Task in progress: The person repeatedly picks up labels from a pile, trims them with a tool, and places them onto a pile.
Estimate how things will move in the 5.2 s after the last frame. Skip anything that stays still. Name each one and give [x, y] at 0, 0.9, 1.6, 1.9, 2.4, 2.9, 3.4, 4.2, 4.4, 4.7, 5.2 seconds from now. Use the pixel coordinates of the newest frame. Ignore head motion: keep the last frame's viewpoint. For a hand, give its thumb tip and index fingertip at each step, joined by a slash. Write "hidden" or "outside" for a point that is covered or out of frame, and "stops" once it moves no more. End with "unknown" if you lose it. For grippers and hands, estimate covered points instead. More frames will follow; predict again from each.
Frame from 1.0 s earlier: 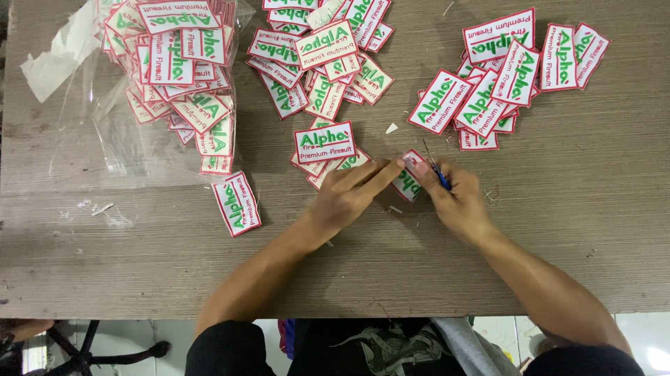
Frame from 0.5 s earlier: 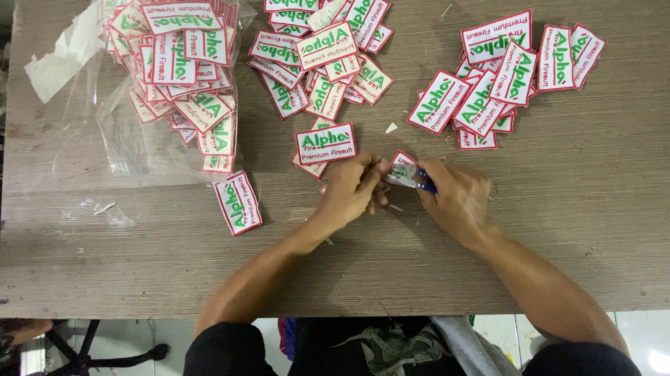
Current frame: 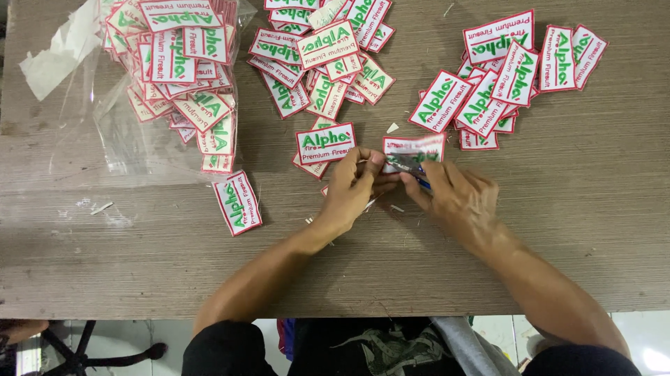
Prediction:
blue-handled thread snips: [410, 169] [423, 175] [432, 172] [419, 177] [422, 175] [423, 175] [452, 171] [426, 172] stops
white Alpha label with red border: [414, 153] [416, 193] [412, 186] [405, 179] [407, 179] [410, 179] [418, 183] [403, 173] [406, 177] stops
left hand: [378, 154]/[383, 158] [395, 178]/[394, 176] [401, 166]/[403, 172] [391, 162]/[395, 163] [392, 168]/[397, 168] [392, 168]/[396, 169] [359, 150]/[376, 157] [392, 159]/[390, 150] [397, 162]/[394, 155] [397, 165]/[395, 157] [400, 163]/[400, 156]
right hand: [404, 175]/[429, 167] [412, 178]/[420, 165] [413, 171]/[434, 156] [415, 179]/[437, 175] [420, 178]/[438, 177] [413, 181]/[440, 174] [433, 169]/[437, 171] [419, 179]/[440, 175] [418, 176]/[441, 173] [416, 177]/[440, 174] [417, 176]/[433, 180]

